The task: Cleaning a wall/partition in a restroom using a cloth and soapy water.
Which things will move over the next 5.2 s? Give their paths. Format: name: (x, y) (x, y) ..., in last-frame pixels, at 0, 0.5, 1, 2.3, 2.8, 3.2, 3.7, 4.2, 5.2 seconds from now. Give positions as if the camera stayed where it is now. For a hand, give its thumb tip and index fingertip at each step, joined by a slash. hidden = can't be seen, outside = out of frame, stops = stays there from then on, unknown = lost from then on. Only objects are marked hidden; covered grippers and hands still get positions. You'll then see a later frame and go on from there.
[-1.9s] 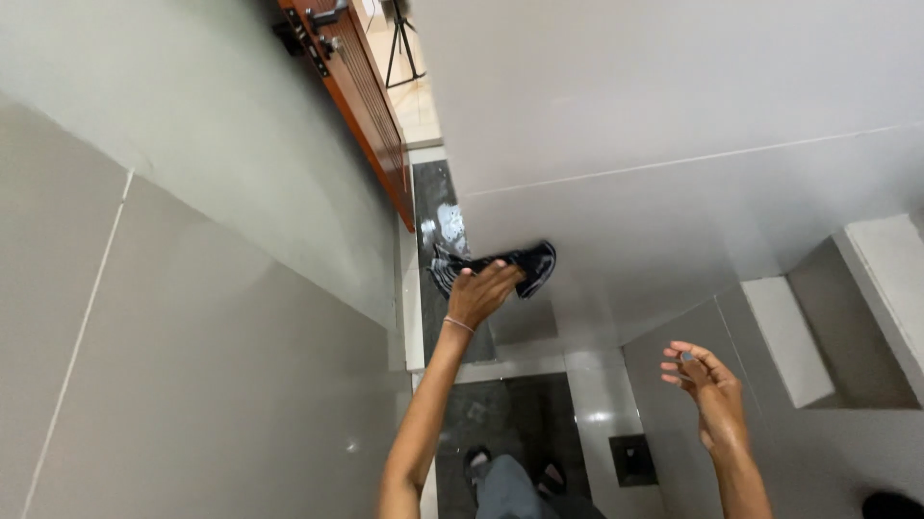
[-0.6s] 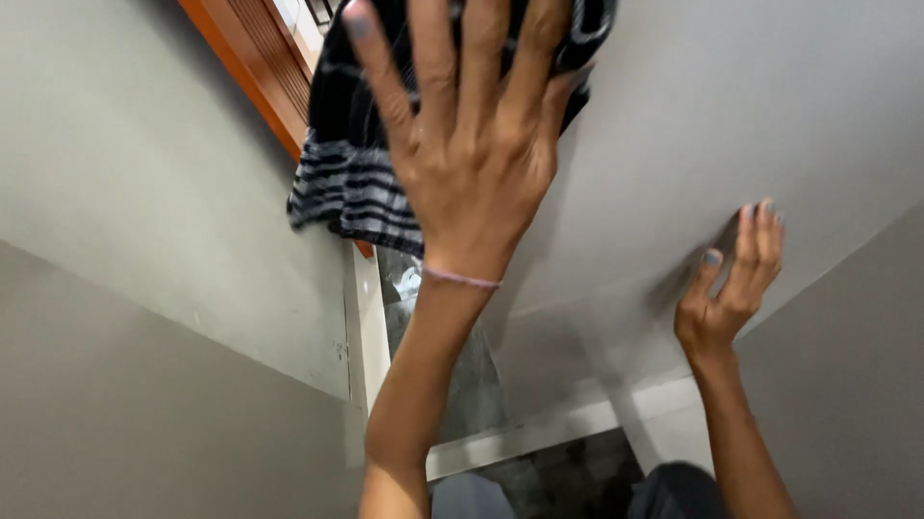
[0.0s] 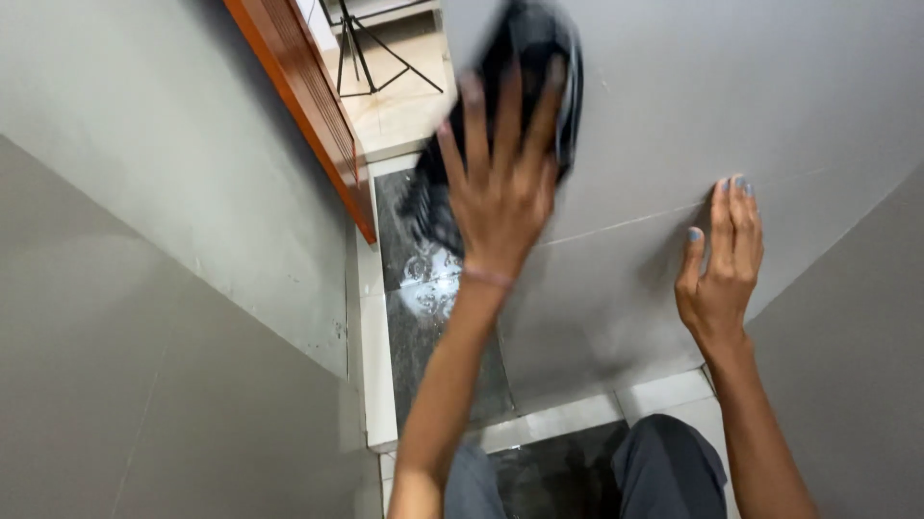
black cloth with white stripes: (498, 123) (509, 205) (469, 147) (487, 152) (509, 253) (515, 245) (732, 131) (721, 52) outside
left hand: (549, 139)/(556, 95) (572, 196)/(564, 163) (487, 143)/(452, 102) (538, 161)/(502, 123) (542, 279)/(542, 238) (436, 288)/(442, 251) (560, 228)/(589, 199) (582, 241)/(600, 227) (596, 253)/(604, 227)
right hand: (696, 232)/(719, 191) (688, 238)/(709, 194) (696, 242)/(713, 194) (681, 252)/(712, 199) (591, 312)/(591, 276) (477, 263)/(490, 211) (679, 139)/(740, 77) (683, 45)/outside outside

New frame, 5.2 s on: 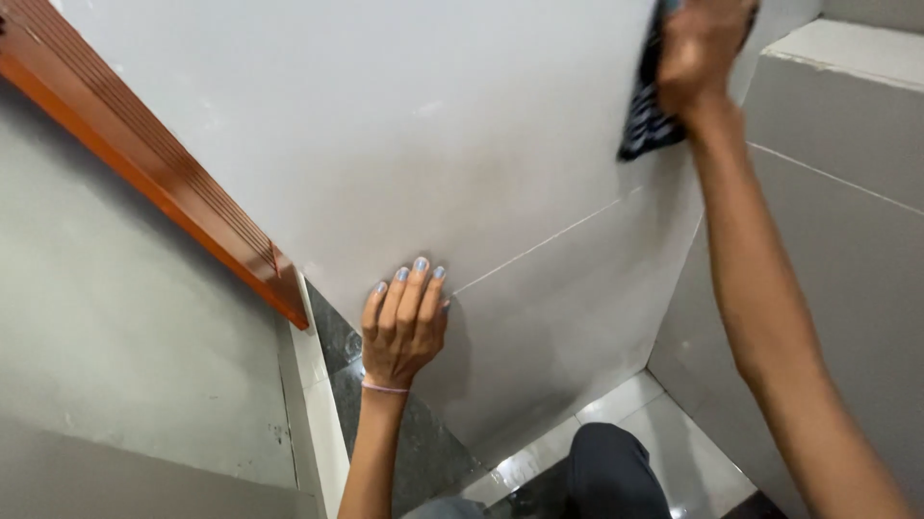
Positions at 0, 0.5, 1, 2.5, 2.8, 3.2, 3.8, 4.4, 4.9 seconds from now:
black cloth with white stripes: (676, 65) (690, 67) hidden (715, 171) (638, 215) (553, 302) (539, 189) (585, 235) (441, 312)
left hand: (444, 302)/(440, 278) (451, 299)/(442, 274) (446, 300)/(438, 275) (441, 296)/(431, 272) (447, 291)/(435, 266) (446, 285)/(438, 260) (461, 298)/(446, 270) (434, 306)/(408, 288) (358, 392)/(347, 364)
right hand: (662, 55)/(668, 10) (699, 33)/outside unknown

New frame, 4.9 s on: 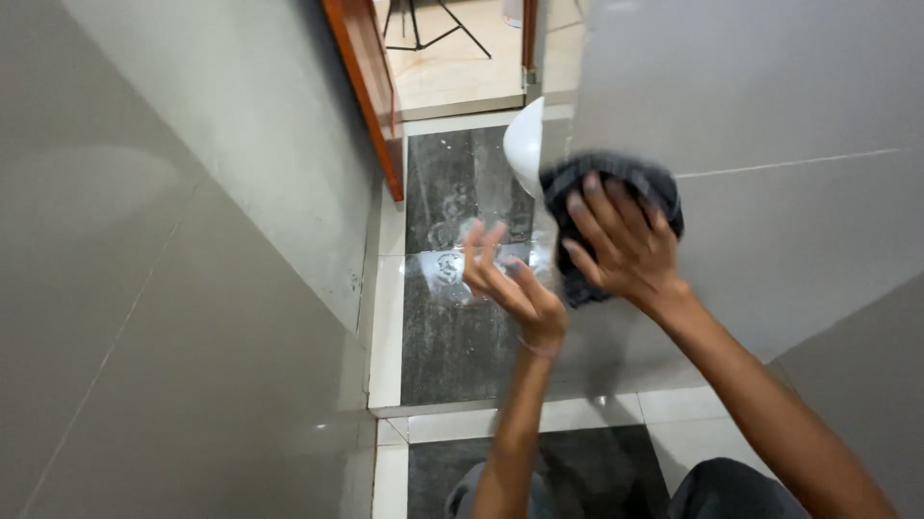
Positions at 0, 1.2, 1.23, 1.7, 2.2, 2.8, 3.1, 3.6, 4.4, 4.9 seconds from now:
black cloth with white stripes: (609, 216) (570, 174) (575, 167) (541, 287) (629, 200) (658, 266) (641, 221) (675, 279) (834, 245) outside
left hand: (516, 256)/(505, 227) (457, 310)/(481, 287) (457, 310)/(480, 287) (448, 315)/(471, 289) (457, 313)/(476, 289) (540, 319)/(540, 290) (542, 318)/(542, 291) (564, 321)/(548, 291) (568, 324)/(547, 296) (576, 325)/(549, 297)
right hand: (575, 237)/(582, 192) (525, 184)/(542, 144) (532, 174)/(552, 148) (526, 304)/(514, 285) (592, 237)/(587, 194) (628, 283)/(638, 241) (598, 238)/(581, 196) (649, 284)/(683, 246) (792, 251)/(849, 208) outside

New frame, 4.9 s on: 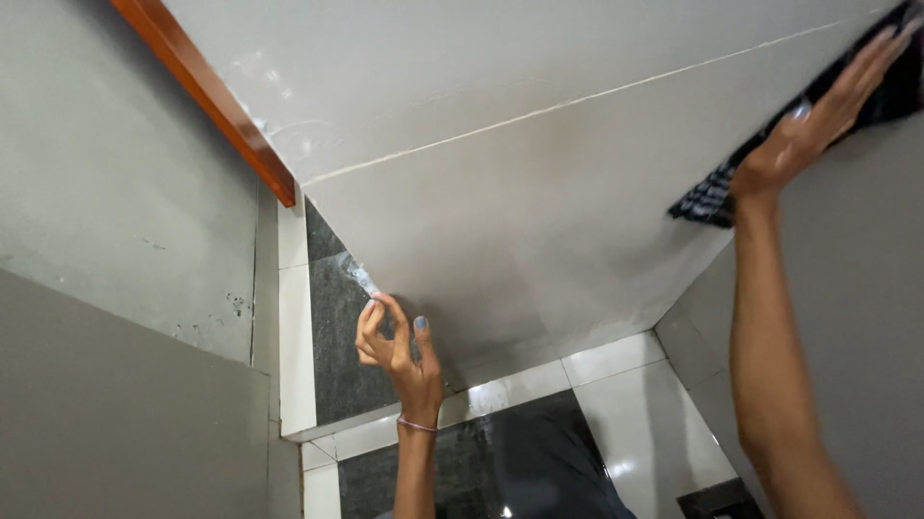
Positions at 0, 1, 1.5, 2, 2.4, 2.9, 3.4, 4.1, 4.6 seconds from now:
black cloth with white stripes: (816, 123) (777, 165) (629, 198) (519, 267) (498, 228) (485, 272) (475, 302) (445, 306) (403, 332)
left hand: (423, 321)/(394, 296) (422, 327)/(399, 298) (411, 322)/(397, 292) (398, 319)/(383, 291) (375, 320)/(370, 289) (347, 317)/(350, 284) (331, 323)/(333, 288) (330, 319)/(333, 291) (373, 343)/(361, 334)
right hand: (780, 130)/(856, 61) (770, 159)/(834, 136) (617, 202)/(674, 165) (494, 268)/(514, 232) (462, 240)/(499, 206) (470, 274)/(484, 249) (456, 304)/(449, 289) (432, 312)/(442, 290) (436, 331)/(417, 321)

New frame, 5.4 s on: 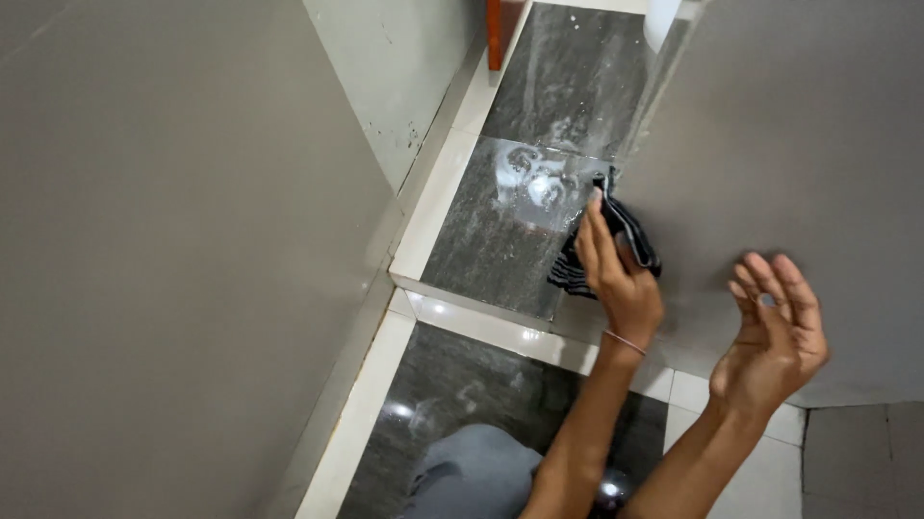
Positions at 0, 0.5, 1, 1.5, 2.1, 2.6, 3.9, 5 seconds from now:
black cloth with white stripes: (606, 242) (609, 246) (591, 227) (558, 258) (573, 227) (560, 267) (597, 328) (655, 237)
left hand: (623, 232)/(593, 195) (587, 216)/(600, 234) (588, 196)/(600, 153) (554, 230)/(567, 203) (565, 199)/(581, 179) (558, 243)/(566, 215) (571, 297)/(597, 303) (653, 83)/(647, 27)
right hand: (758, 293)/(769, 262) (762, 296)/(777, 272) (685, 268)/(767, 246) (660, 260)/(752, 257) (650, 279)/(731, 271) (608, 272)/(694, 256) (613, 307)/(628, 289) (622, 256)/(628, 246)

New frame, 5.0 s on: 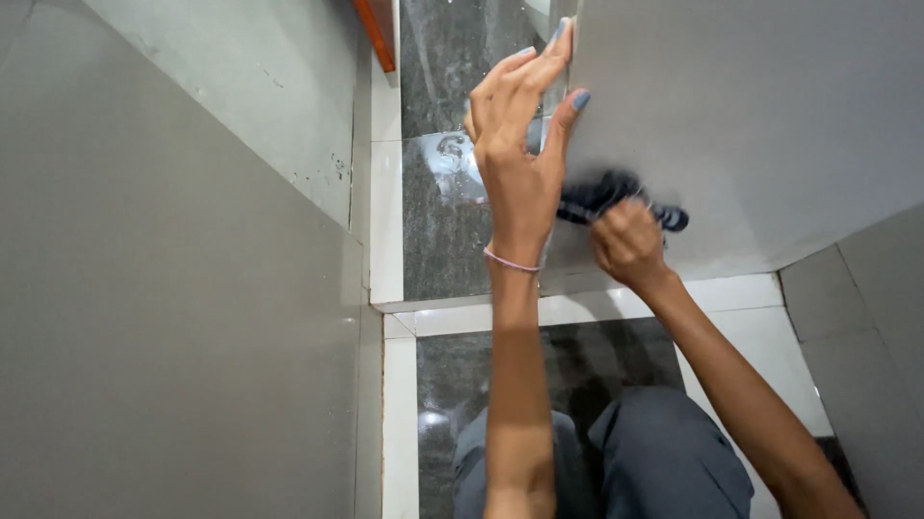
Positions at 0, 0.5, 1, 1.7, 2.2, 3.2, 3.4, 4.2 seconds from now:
black cloth with white stripes: (618, 202) (638, 155) (636, 231) (638, 281) (638, 176) (871, 40) (842, 179) outside
left hand: (587, 99)/(565, 53) (583, 115)/(576, 77) (540, 153)/(594, 113) (537, 164)/(604, 108) (583, 179)/(625, 106) (578, 164)/(614, 94) (585, 166)/(628, 96) (657, 187)/(766, 146)
right hand: (595, 229)/(598, 219) (606, 188)/(622, 167) (657, 247)/(639, 241) (661, 288)/(620, 285) (628, 217)/(633, 194) (869, 98)/outside (830, 178)/(871, 177) outside

